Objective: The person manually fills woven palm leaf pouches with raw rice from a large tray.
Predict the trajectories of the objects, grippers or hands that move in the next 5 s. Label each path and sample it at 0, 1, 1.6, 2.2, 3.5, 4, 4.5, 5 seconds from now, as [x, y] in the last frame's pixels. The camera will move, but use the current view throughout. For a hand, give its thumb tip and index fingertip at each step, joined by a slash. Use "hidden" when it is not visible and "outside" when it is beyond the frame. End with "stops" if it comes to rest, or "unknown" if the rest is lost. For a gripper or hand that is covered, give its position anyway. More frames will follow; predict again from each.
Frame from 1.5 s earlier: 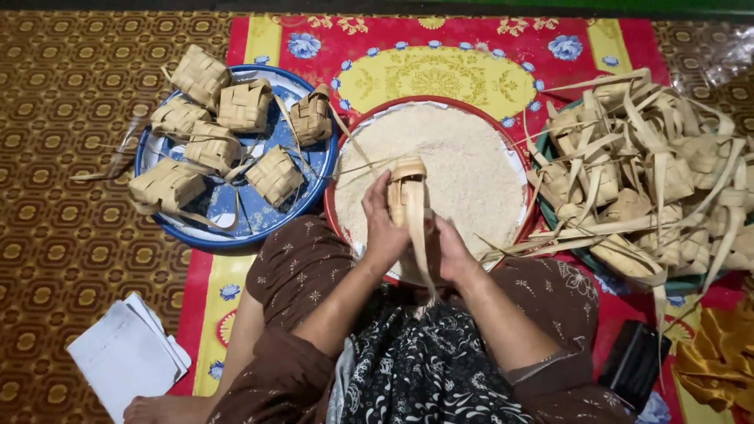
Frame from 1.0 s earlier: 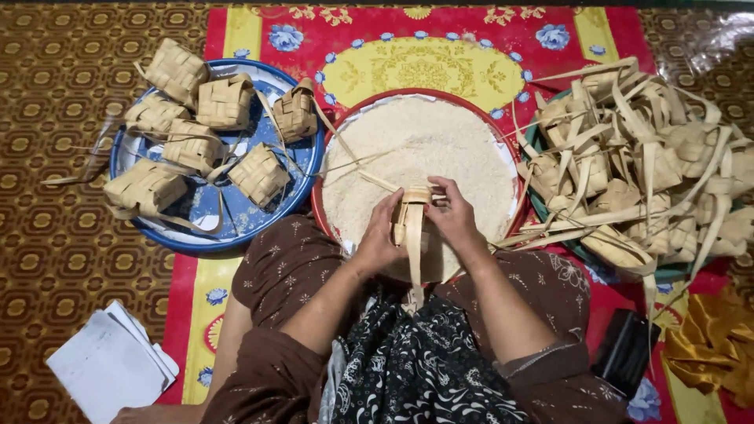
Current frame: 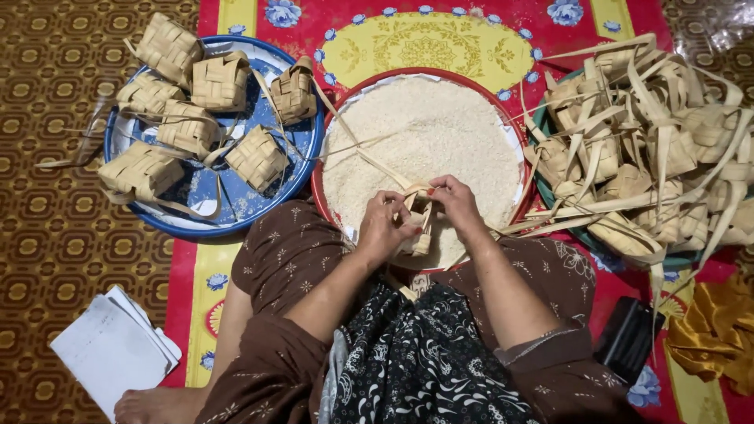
left hand: [419, 231]/[407, 224] [437, 242]/[427, 181] [436, 238]/[422, 183] [439, 236]/[423, 180] [435, 236]/[419, 182] [435, 241]/[420, 182] [430, 241]/[412, 186] [419, 232]/[412, 216]
right hand: [428, 192]/[429, 186] [479, 168]/[483, 169] [480, 136]/[465, 141] [496, 140]/[488, 140] [453, 155]/[440, 158] [418, 217]/[421, 211] [429, 218]/[415, 212] [412, 204]/[406, 188]

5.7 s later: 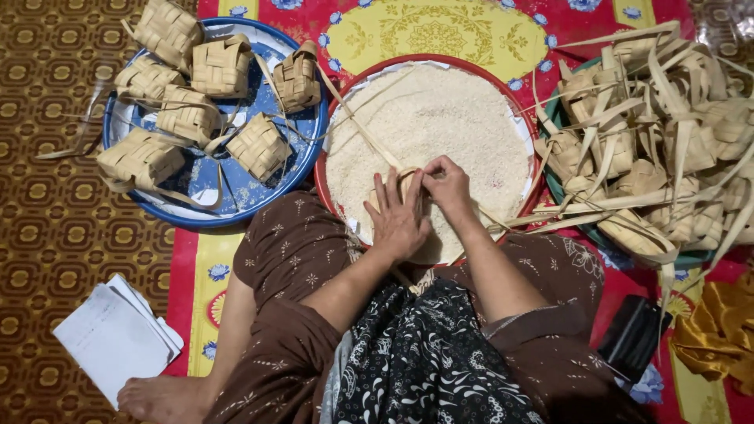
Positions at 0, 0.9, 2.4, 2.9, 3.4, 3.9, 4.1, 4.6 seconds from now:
right hand: [416, 175]/[423, 173] [488, 156]/[474, 155] [485, 146]/[480, 166] [489, 122]/[459, 120] [490, 118]/[458, 117] [479, 192]/[478, 198] [474, 183]/[478, 181] [475, 137]/[456, 131]

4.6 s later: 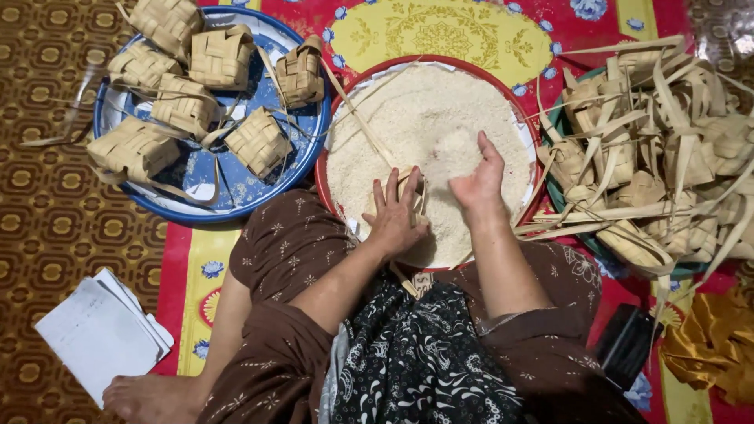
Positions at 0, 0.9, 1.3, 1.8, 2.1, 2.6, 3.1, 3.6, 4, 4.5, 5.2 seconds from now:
right hand: [483, 139]/[463, 132] [482, 148]/[477, 147] [479, 161]/[461, 161] [489, 125]/[465, 126] [484, 123]/[461, 129] [476, 148]/[473, 153] [487, 127]/[463, 123] [485, 122]/[456, 127] [475, 148]/[481, 147] [478, 148]/[458, 143] [478, 127]/[452, 134]

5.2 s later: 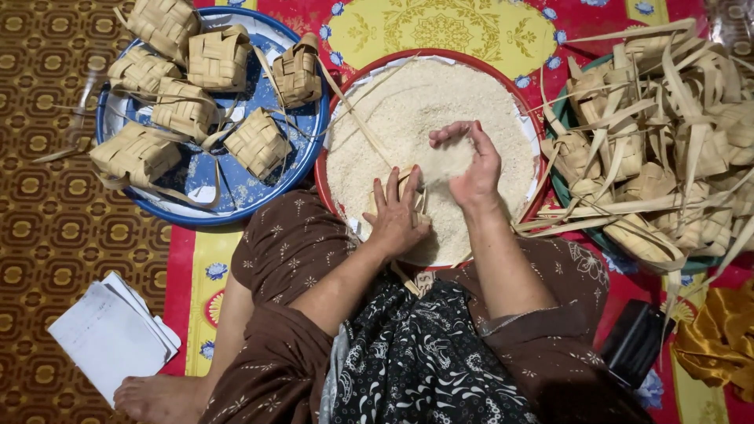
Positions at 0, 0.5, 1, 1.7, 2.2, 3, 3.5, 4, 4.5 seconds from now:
right hand: [479, 123]/[453, 131] [469, 147]/[466, 152] [487, 132]/[460, 126] [479, 124]/[453, 122] [464, 149]/[459, 154] [483, 129]/[458, 129] [491, 138]/[480, 136] [481, 148]/[460, 147] [478, 135]/[451, 136]

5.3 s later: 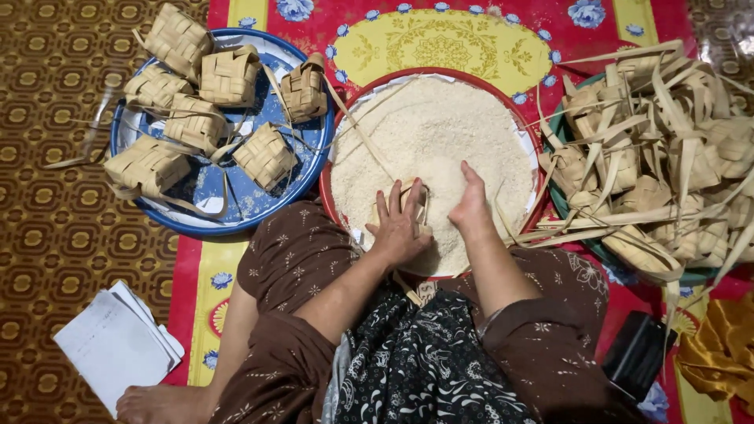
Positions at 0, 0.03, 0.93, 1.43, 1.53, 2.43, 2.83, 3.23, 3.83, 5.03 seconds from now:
right hand: [475, 173]/[460, 176] [478, 175]/[463, 177] [495, 135]/[462, 135] [462, 157]/[448, 167] [466, 156]/[452, 163] [473, 139]/[455, 140] [454, 167]/[452, 165] [468, 157]/[455, 157] [461, 146]/[446, 148] [459, 152]/[444, 154]

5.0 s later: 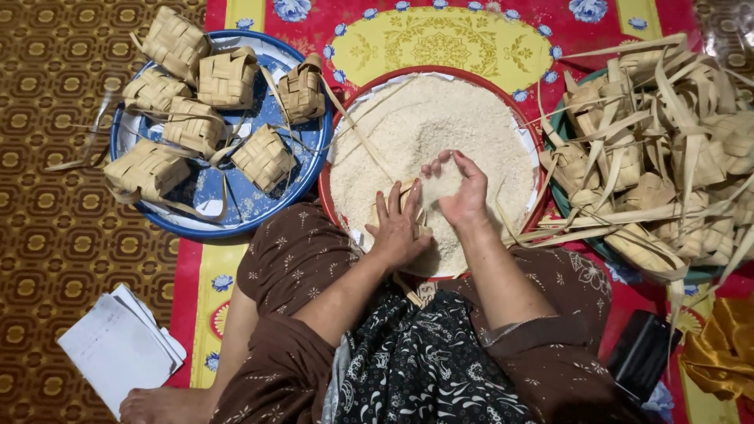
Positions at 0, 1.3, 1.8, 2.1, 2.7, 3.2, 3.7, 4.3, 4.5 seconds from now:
right hand: [459, 153]/[445, 156] [460, 153]/[446, 156] [465, 163]/[464, 161] [470, 167]/[458, 171] [440, 164]/[434, 161] [409, 220]/[409, 215] [460, 175]/[467, 164] [470, 166]/[457, 161] [470, 158]/[455, 156]

